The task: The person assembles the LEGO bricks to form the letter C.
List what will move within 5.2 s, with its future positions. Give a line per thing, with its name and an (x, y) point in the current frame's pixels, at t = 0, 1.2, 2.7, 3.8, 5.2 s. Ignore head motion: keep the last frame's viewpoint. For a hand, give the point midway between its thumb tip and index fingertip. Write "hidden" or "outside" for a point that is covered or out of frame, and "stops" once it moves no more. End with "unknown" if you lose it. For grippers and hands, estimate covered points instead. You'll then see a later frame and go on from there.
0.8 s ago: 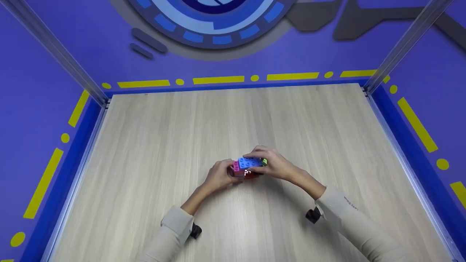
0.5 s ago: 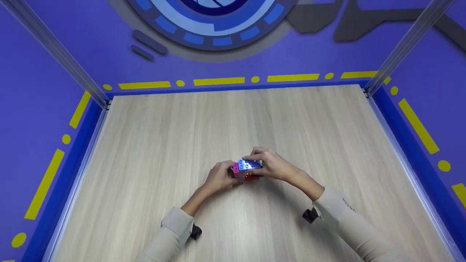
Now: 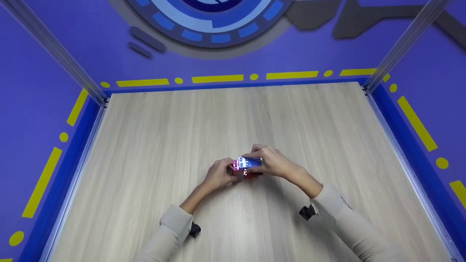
left hand: (243, 175) (244, 175) (251, 166) stops
right hand: (248, 166) (270, 155) (269, 160) (260, 168) (260, 168)

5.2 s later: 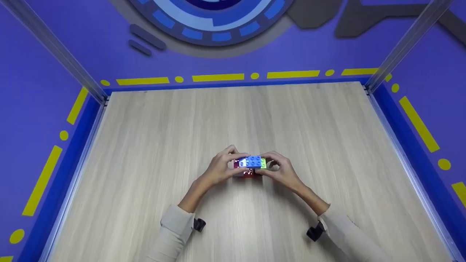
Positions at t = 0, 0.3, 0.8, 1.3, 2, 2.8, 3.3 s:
long blue LEGO brick: (250, 162) (250, 162) (250, 161) (249, 161) (248, 147) (246, 140) (246, 139)
small lime green LEGO brick: (263, 163) (262, 163) (263, 162) (262, 163) (259, 152) (255, 145) (255, 145)
multicolored LEGO stack with red base: (245, 172) (245, 173) (245, 172) (244, 172) (242, 165) (240, 162) (240, 160)
left hand: (251, 165) (251, 165) (251, 165) (242, 168) (239, 157) (238, 152) (238, 149)

